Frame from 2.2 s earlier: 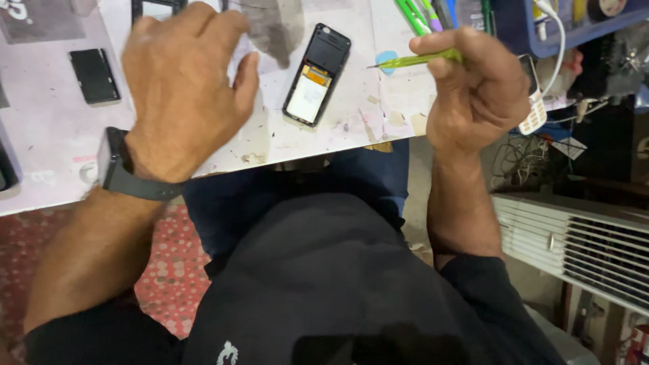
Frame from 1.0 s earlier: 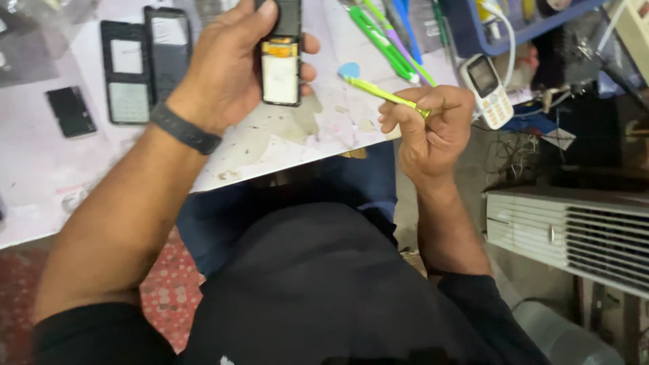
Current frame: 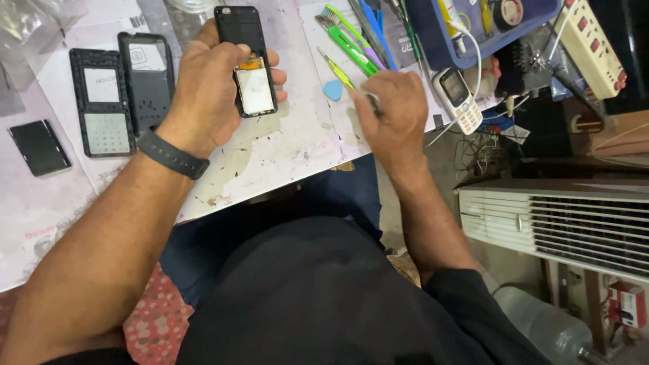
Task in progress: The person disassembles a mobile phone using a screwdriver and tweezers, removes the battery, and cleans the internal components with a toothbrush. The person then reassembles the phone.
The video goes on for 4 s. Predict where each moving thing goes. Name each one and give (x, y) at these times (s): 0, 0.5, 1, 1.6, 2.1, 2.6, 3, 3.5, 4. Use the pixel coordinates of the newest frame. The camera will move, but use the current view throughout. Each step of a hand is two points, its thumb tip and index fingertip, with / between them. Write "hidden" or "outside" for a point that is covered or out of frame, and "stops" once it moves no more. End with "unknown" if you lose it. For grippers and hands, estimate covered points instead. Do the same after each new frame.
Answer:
opened black phone body: (246, 61) (265, 65) stops
yellow-green precision screwdriver: (343, 76) (349, 75) (349, 75) (349, 75) (349, 75) (349, 75) (353, 72) (344, 78) (310, 87)
green utility knife: (356, 54) (356, 54) (361, 41) stops
small black plastic cover plate: (241, 32) (266, 36) stops
left hand: (243, 50)/(253, 22) (236, 42)/(278, 31) (241, 48)/(274, 36) (251, 51)/(275, 37) (256, 58)/(280, 41) (257, 69)/(282, 43) (256, 71)/(278, 44) (250, 71)/(278, 39) (253, 67)/(275, 36)
right hand: (357, 93)/(368, 88) (357, 66)/(359, 52) (362, 55)/(375, 36) (358, 87)/(364, 70) (403, 49)/(406, 37) (370, 75)/(370, 64) (358, 83)/(359, 67) (347, 88)/(342, 61) (312, 94)/(308, 76)

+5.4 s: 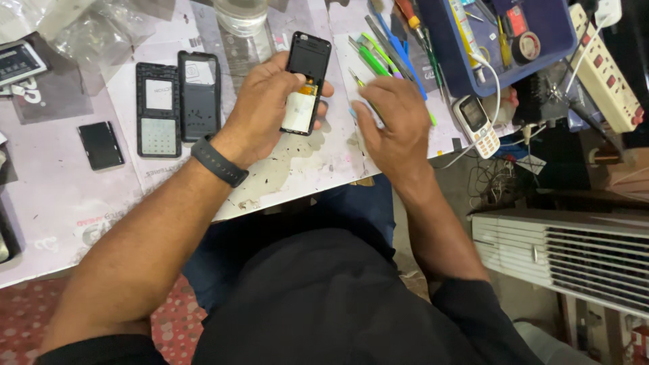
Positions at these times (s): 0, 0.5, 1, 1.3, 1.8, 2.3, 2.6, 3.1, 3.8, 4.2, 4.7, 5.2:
opened black phone body: (304, 83) (306, 80) (304, 83) (305, 82) (303, 77) (309, 86) (303, 86) (305, 84) (313, 95) stops
yellow-green precision screwdriver: (363, 87) hidden hidden hidden hidden hidden hidden hidden (362, 64) stops
small black plastic cover plate: (309, 58) (311, 52) (322, 48) (342, 73) (338, 91) (336, 109) (347, 107) (348, 108) (353, 108) (359, 105) (361, 101) (359, 99)
white-backed phone display panel: (298, 113) (301, 108) (298, 111) (298, 110) (299, 118) (300, 121) (297, 121) (298, 121) (305, 130) stops
left hand: (296, 79)/(316, 65) (299, 76)/(318, 66) (297, 79)/(319, 67) (300, 71)/(317, 66) (325, 95)/(317, 71) (328, 106)/(326, 79) (317, 98)/(318, 81) (318, 98)/(320, 80) (323, 107)/(328, 92) stops
right hand: (355, 102)/(362, 89) (325, 68)/(327, 63) (341, 63)/(346, 57) (354, 85)/(358, 83) (335, 104)/(353, 95) (339, 120)/(355, 103) (340, 115)/(362, 95) (341, 118)/(355, 93) (341, 114)/(357, 92) (343, 112)/(364, 88) (348, 107)/(369, 84) (348, 108)/(364, 85)

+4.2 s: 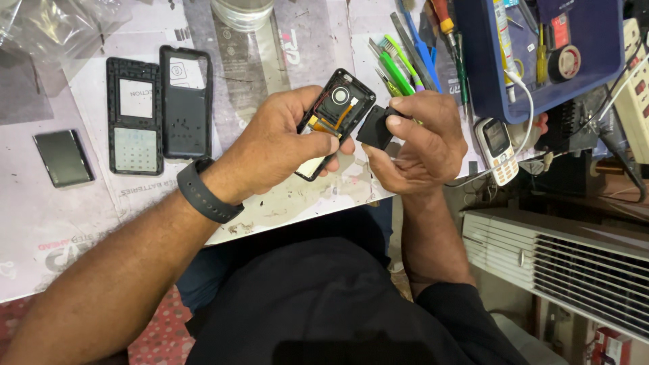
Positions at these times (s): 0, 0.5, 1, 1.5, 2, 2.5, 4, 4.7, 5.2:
opened black phone body: (332, 124) (329, 120) (327, 121) (325, 120) (307, 106) (350, 72) (340, 123) (353, 117) (331, 91)
small black plastic cover plate: (377, 127) (380, 122) (377, 119) (374, 118) (325, 120) (192, 101) (193, 127) stops
white-backed phone display panel: (312, 162) (313, 159) (310, 160) (308, 159) (300, 138) hidden (320, 155) (336, 150) (321, 128)
left hand: (334, 140)/(348, 123) (333, 137)/(344, 120) (335, 137)/(344, 119) (331, 136)/(342, 115) (303, 100)/(321, 93) (320, 114)/(324, 97) (318, 95)/(354, 117) (330, 107)/(348, 108) (310, 90)/(315, 78)
right hand: (360, 141)/(392, 123) (366, 134)/(398, 119) (366, 135)/(392, 119) (364, 137)/(386, 120) (313, 160)/(330, 136) (188, 130)/(143, 68) (388, 96)/(391, 78) (395, 107)/(400, 61) (331, 151)/(358, 116)

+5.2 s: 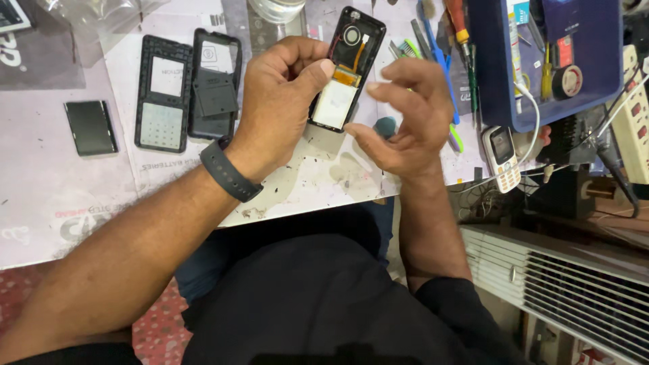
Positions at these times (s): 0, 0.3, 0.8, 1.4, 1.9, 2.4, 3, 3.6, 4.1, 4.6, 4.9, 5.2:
opened black phone body: (347, 70) (345, 71) (346, 75) (359, 89) (360, 92) (357, 92) (352, 84) (365, 64) (377, 74) (333, 83) (339, 88) (344, 96)
white-backed phone display panel: (335, 104) (334, 107) (340, 106) (373, 80) (373, 77) (373, 88) (349, 107) (352, 101) (360, 109) (320, 115) (327, 121) (333, 126)
left hand: (328, 68)/(333, 58) (333, 70)/(330, 59) (334, 68)/(330, 60) (345, 83)/(344, 75) (346, 84)/(347, 77) (345, 81)/(345, 75) (338, 70)/(339, 66) (342, 63)/(342, 48) (353, 79)/(358, 65) (331, 75)/(343, 73) (334, 75)/(354, 69) (338, 80)/(363, 75)
right hand: (343, 123)/(372, 86) (331, 126)/(347, 95) (339, 121)/(360, 92) (383, 87)/(402, 69) (380, 87)/(399, 69) (381, 98)/(409, 79) (351, 121)/(362, 113) (360, 119)/(377, 62) (368, 114)/(375, 74) (469, 90)/(478, 78) (450, 109)/(456, 100) (478, 99)/(485, 89)

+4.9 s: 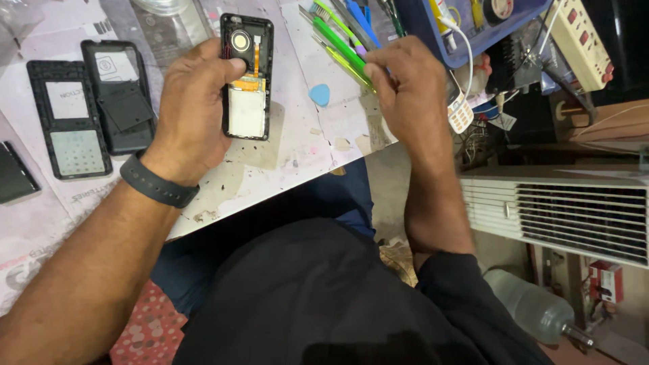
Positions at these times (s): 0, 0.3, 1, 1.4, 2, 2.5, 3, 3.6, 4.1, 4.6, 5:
opened black phone body: (246, 77) (255, 84) (260, 87) (257, 86) (258, 91) (255, 90) (263, 101) stops
green utility knife: (343, 48) (343, 48) (343, 48) (343, 48) (344, 22) (369, 19) (344, 39) (345, 54) (335, 68) (344, 72) (349, 53)
white-backed phone display panel: (246, 114) (255, 117) (254, 120) (253, 118) (253, 123) (249, 122) (254, 129) (257, 130) stops
left hand: (236, 66)/(255, 53) (242, 70)/(268, 57) (259, 76)/(277, 64) (262, 78)/(274, 66) (256, 81)/(274, 69) (253, 83)/(272, 66) (259, 89)/(281, 75) stops
right hand: (373, 67)/(374, 56) (398, 48)/(400, 36) (411, 22)/(410, 9) (373, 33)/(378, 24) (362, 32)/(366, 28) (405, 92)/(376, 11) (363, 47)/(360, 36) (345, 61)/(348, 46) (312, 71)/(325, 54) (318, 70)/(326, 57) (332, 55)/(333, 44)

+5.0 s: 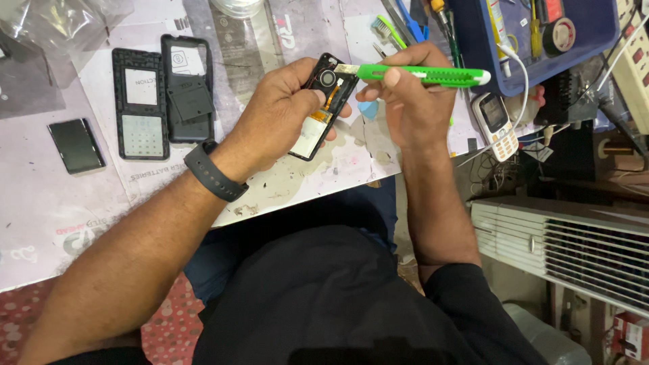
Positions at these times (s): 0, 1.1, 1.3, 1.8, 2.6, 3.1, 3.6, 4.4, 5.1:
opened black phone body: (320, 107) (322, 107) (322, 105) (321, 107) (316, 101) (319, 86) (334, 67) (336, 54) (328, 53)
green utility knife: (418, 75) (419, 70) (419, 77) (410, 103) (451, 84) (377, 63) stops
white-backed phone display panel: (309, 137) (308, 136) (308, 135) (309, 138) (304, 131) (316, 120) (337, 101) (346, 91) (349, 79)
left hand: (316, 95)/(343, 80) (318, 93)/(343, 80) (317, 91)/(341, 81) (317, 93)/(341, 83) (313, 85)/(331, 76) (313, 75)/(314, 78) (318, 72)/(323, 84) (327, 69)/(328, 76) (335, 94)/(332, 74)
right hand: (394, 71)/(396, 60) (397, 69)/(397, 59) (393, 73)/(397, 63) (374, 88)/(390, 78) (418, 69)/(435, 55) (405, 88)/(405, 77) (357, 106)/(365, 76) (348, 115)/(365, 72) (350, 106)/(369, 78)

